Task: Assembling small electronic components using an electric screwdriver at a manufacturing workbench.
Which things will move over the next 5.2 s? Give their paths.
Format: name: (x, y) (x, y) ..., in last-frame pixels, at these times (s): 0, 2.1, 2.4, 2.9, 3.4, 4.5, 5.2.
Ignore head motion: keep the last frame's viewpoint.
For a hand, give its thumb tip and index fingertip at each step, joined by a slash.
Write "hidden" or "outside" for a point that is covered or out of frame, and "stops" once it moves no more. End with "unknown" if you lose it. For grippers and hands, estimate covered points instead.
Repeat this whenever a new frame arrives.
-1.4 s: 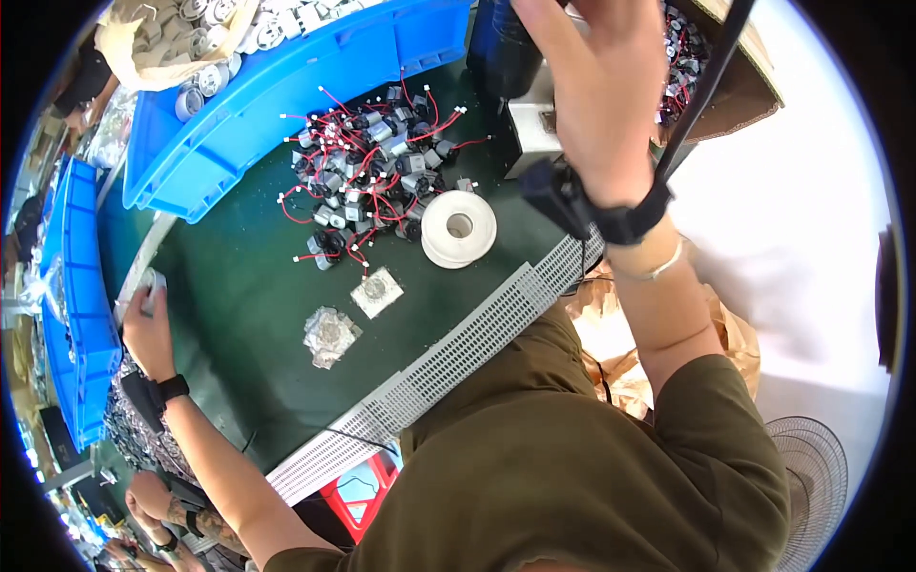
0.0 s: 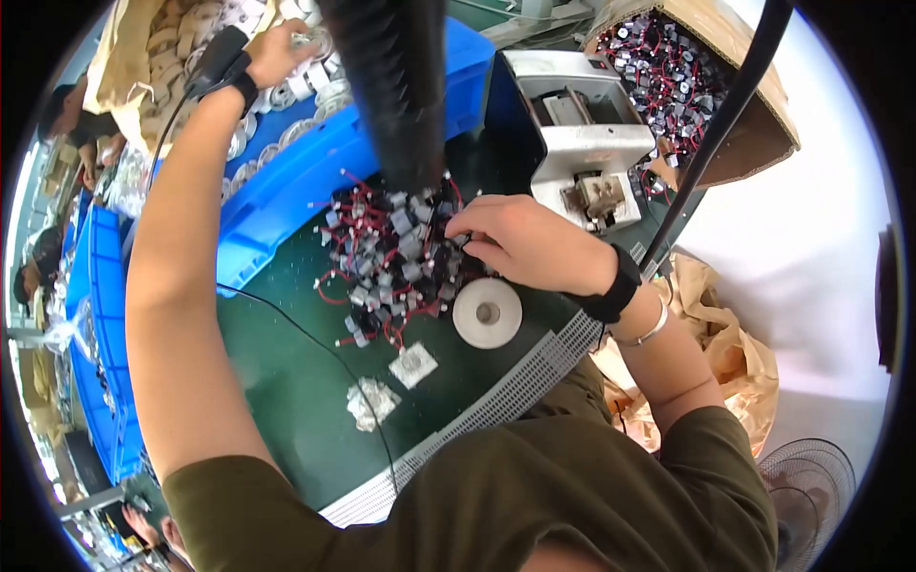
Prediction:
black electric screwdriver: (389, 71) (598, 121) (632, 145) (632, 152) (659, 172) (559, 182) (528, 107)
round white plastic housing: (311, 43) (482, 311) (474, 312) (473, 313) (482, 311) (490, 313) (320, 285)
small motor with red and black wires: (461, 239) (480, 313) (467, 313) (464, 315) (477, 313) (489, 313) (315, 279)
left hand: (304, 46)/(296, 27) (481, 336)/(481, 312) (467, 339)/(468, 312) (466, 342)/(469, 314) (481, 337)/(478, 311) (493, 339)/(487, 314) (329, 304)/(294, 279)
right hand: (469, 250)/(448, 233) (758, 80)/(713, 61) (708, 115)/(697, 103) (694, 125)/(689, 108) (708, 165)/(677, 109) (593, 206)/(502, 154) (539, 33)/(529, 26)

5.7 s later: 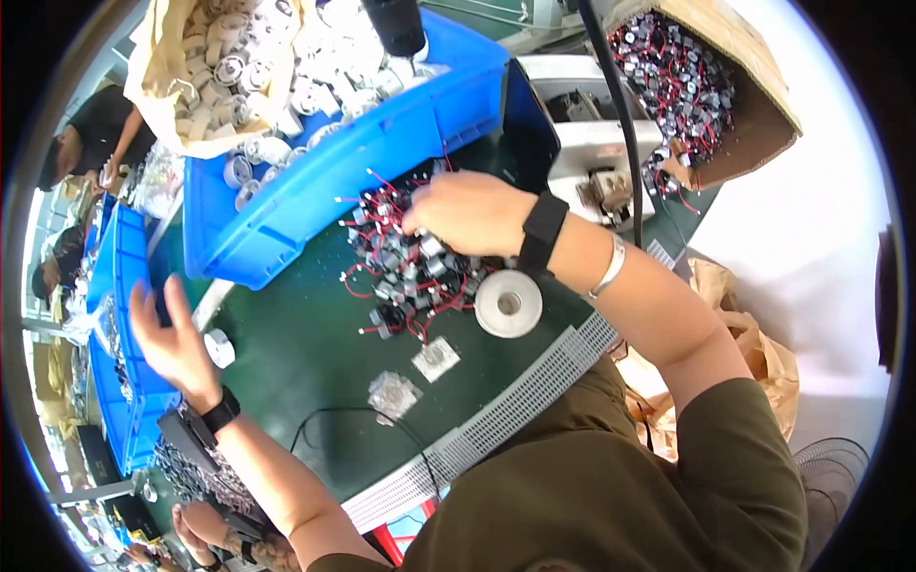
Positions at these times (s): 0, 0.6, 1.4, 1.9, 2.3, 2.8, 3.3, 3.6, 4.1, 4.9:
black electric screwdriver: (394, 20) (394, 20) (394, 20) (394, 20) hidden hidden hidden (644, 152) (639, 161) (586, 198)
round white plastic housing: hidden (378, 59) (506, 299) (508, 304) (507, 301) (509, 298) (494, 300) (495, 301) (497, 304) (508, 298)
small motor with red and black wires: hidden (438, 181) (553, 242) (518, 271) (514, 297) (510, 298) (493, 300) (494, 301) (494, 304) (507, 296)
left hand: (173, 279)/(145, 281) (379, 79)/(378, 49) (519, 322)/(505, 266) (522, 343)/(499, 267) (521, 330)/(496, 277) (505, 345)/(450, 277) (502, 328)/(503, 294) (488, 332)/(494, 295) (487, 337)/(496, 298) (509, 325)/(508, 298)
right hand: (433, 228)/(427, 231) (431, 209)/(413, 172) (566, 249)/(547, 210) (526, 291)/(518, 250) (513, 316)/(514, 286) (507, 159)/(538, 77) unknown

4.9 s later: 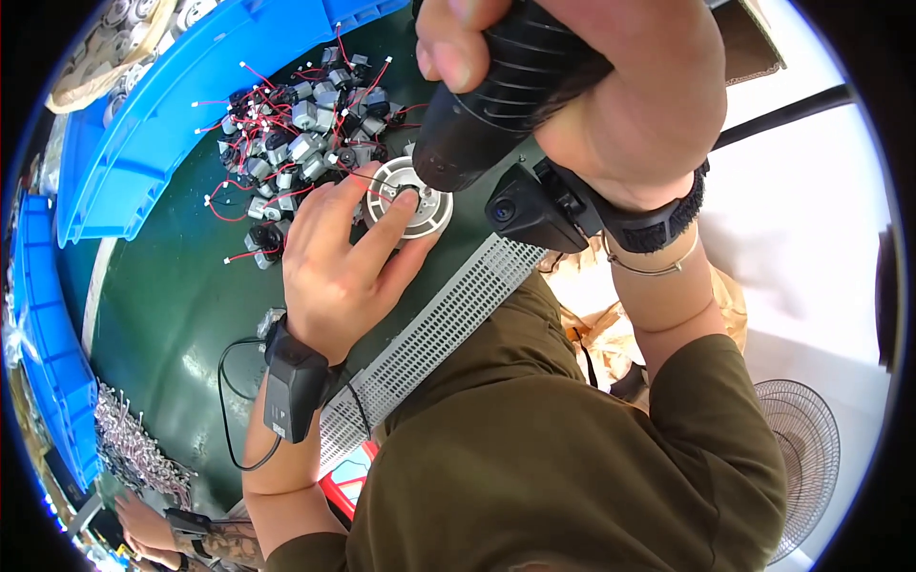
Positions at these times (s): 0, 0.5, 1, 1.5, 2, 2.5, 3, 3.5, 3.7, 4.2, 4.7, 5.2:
black electric screwdriver: (515, 86) (504, 100) hidden hidden hidden (532, 80) (523, 84) (516, 107) (516, 107) (500, 55) (491, 13) outside
round white plastic housing: (409, 197) (410, 199) (412, 202) (411, 203) (412, 202) (412, 198) (411, 195) (414, 199) (416, 195) (417, 199) (419, 196) (112, 317)
small motor with red and black wires: (408, 196) (409, 197) hidden hidden hidden (411, 196) (411, 194) (413, 198) (415, 193) (415, 196) (418, 194) (112, 317)
left hand: (414, 235)/(408, 197) (418, 239)/(408, 197) (422, 217)/(413, 189) (425, 216)/(413, 198) (427, 213)/(411, 198) (438, 241)/(396, 178) (417, 238)/(408, 196) (421, 240)/(415, 198) (421, 238)/(415, 200) (423, 238)/(414, 201) (425, 234)/(410, 202) (125, 317)/(102, 314)

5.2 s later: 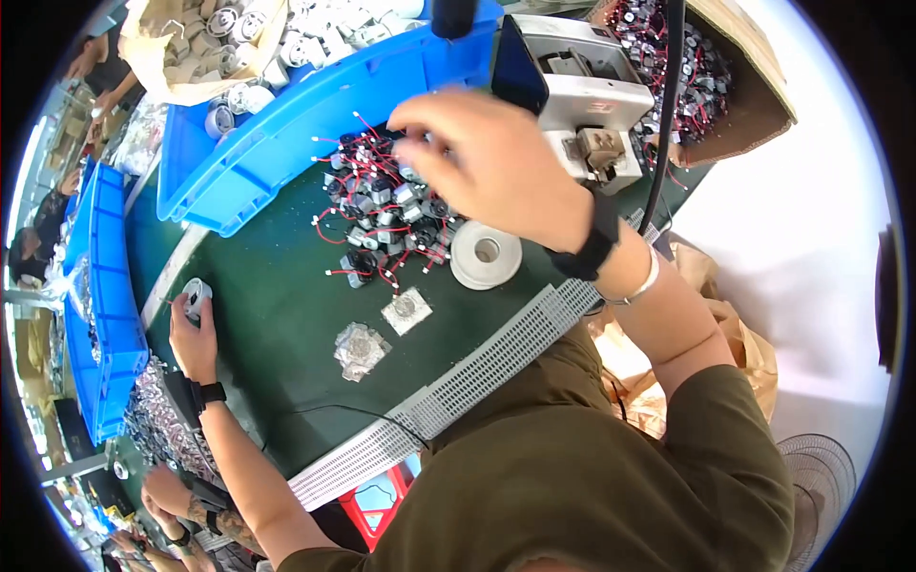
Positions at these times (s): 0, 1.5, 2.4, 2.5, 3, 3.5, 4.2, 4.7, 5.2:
black electric screwdriver: (454, 14) (454, 14) (454, 14) (454, 14) (454, 14) (454, 14) (454, 14) (454, 14) (631, 86)
round white plastic housing: (195, 297) (208, 312) (208, 312) (208, 312) hidden hidden hidden hidden hidden
round white plastic housing: hidden (453, 240) (490, 252) (490, 252) (490, 252) (490, 252) (489, 250) (490, 257) (483, 253)
small motor with red and black wires: (195, 297) (208, 312) (208, 312) (208, 312) hidden hidden hidden hidden hidden
small motor with red and black wires: hidden hidden (426, 155) (412, 144) (441, 138) (495, 231) (495, 247) (490, 257) (481, 253)
left hand: (203, 303)/(179, 294) (463, 269)/(433, 197) (409, 169)/(402, 165) (409, 169)/(403, 164) (386, 155)/(382, 156) (486, 274)/(464, 213) (499, 285)/(470, 232) (490, 288)/(494, 258) (484, 286)/(487, 252)
right hand: (417, 142)/(424, 117) (454, 159)/(449, 143) (436, 166)/(429, 151) (426, 147)/(422, 134) (471, 166)/(456, 153) (514, 234)/(492, 213) (500, 262)/(500, 240) outside outside

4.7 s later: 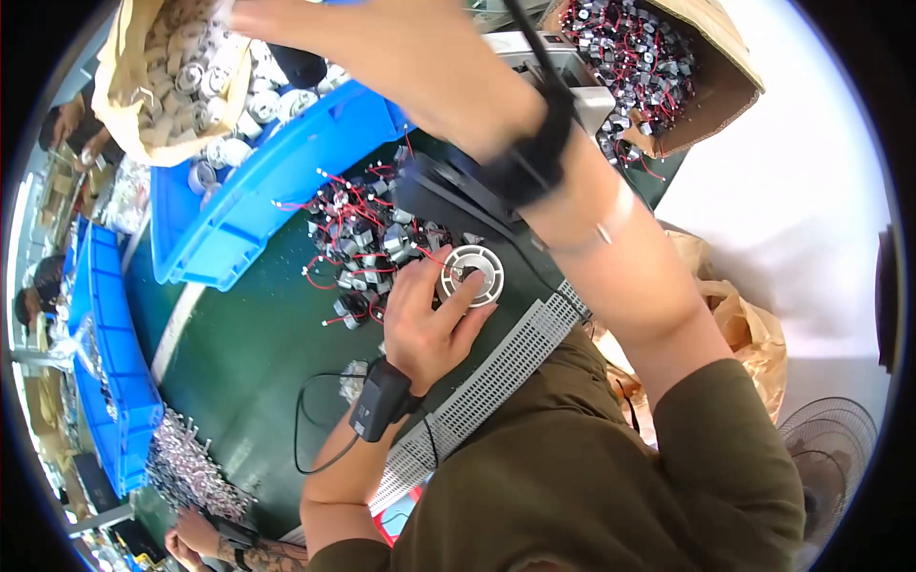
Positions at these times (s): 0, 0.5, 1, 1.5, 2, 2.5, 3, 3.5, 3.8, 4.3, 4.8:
black electric screwdriver: (298, 57) (585, 90) (619, 129) (621, 133) (615, 135) (613, 138) (610, 147) (560, 158) (569, 160) (574, 167) (550, 121)
round white plastic housing: (471, 276) (467, 271) (462, 277) (465, 275) (467, 273) (469, 272) (471, 271) (468, 273) (469, 273) (467, 271) (452, 285)
small motor with red and black wires: (471, 276) (462, 273) (451, 282) (452, 282) (454, 280) (454, 279) (464, 273) (470, 269) (471, 269) (472, 269) (461, 275)
left hand: (476, 306)/(474, 276) (470, 304)/(467, 271) (457, 313)/(456, 279) (459, 313)/(457, 277) (459, 312)/(458, 275) (461, 312)/(460, 275) (474, 305)/(465, 273) (481, 300)/(470, 273) (482, 301)/(471, 272) (484, 302)/(472, 271) (468, 299)/(450, 273)
right hand: (242, 25)/outside outside (639, 46)/(631, 49) (650, 52)/(636, 42) (634, 60)/(628, 46) (647, 60)/(634, 49) (680, 69)/(613, 39) (531, 78)/(465, 89) (504, 96)/(434, 107) (477, 101)/(453, 73) (502, 37)/(482, 11)

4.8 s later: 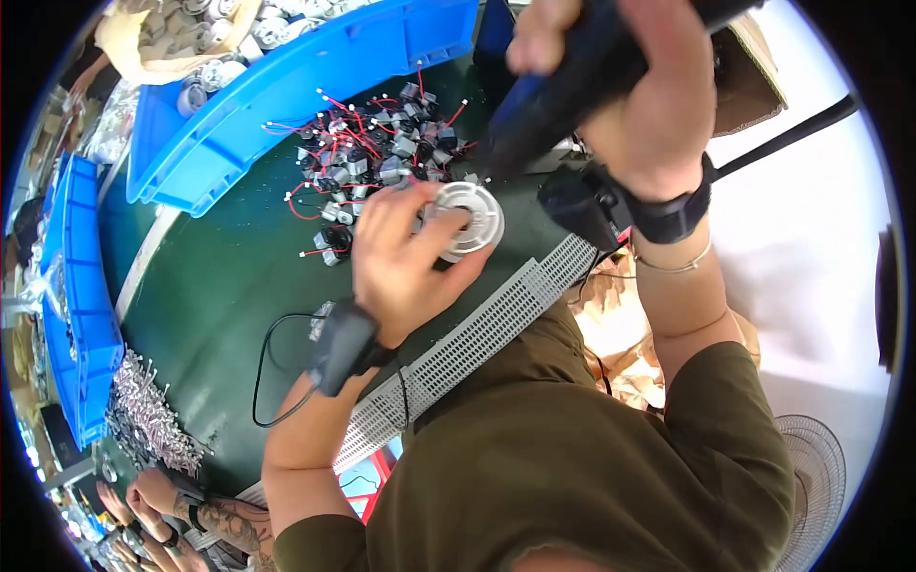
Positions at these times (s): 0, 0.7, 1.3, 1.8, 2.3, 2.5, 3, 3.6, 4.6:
black electric screwdriver: (580, 79) outside outside outside outside outside outside (623, 86) (609, 93)
round white plastic housing: (462, 217) hidden hidden (164, 312) hidden hidden hidden hidden hidden
round white plastic housing: hidden hidden (218, 55) (466, 215) (470, 218) (471, 216) (476, 219) (453, 218) (452, 221)
small motor with red and black wires: hidden hidden (457, 137) (497, 184) (487, 196) (476, 212) (475, 219) (450, 219) (449, 221)
left hand: (464, 246)/(450, 213) (166, 107)/(154, 92) (212, 53)/(210, 53) (457, 206)/(435, 170) (473, 249)/(471, 159) (475, 248)/(475, 167) (476, 255)/(479, 216) (447, 246)/(450, 216) (445, 247)/(449, 217)
right hand: outside (429, 140)/(420, 133) (462, 158)/(450, 119) (509, 199)/(496, 161) (504, 212)/(491, 182) (503, 224)/(483, 208) outside (663, 36)/outside (652, 39)/(662, 27)

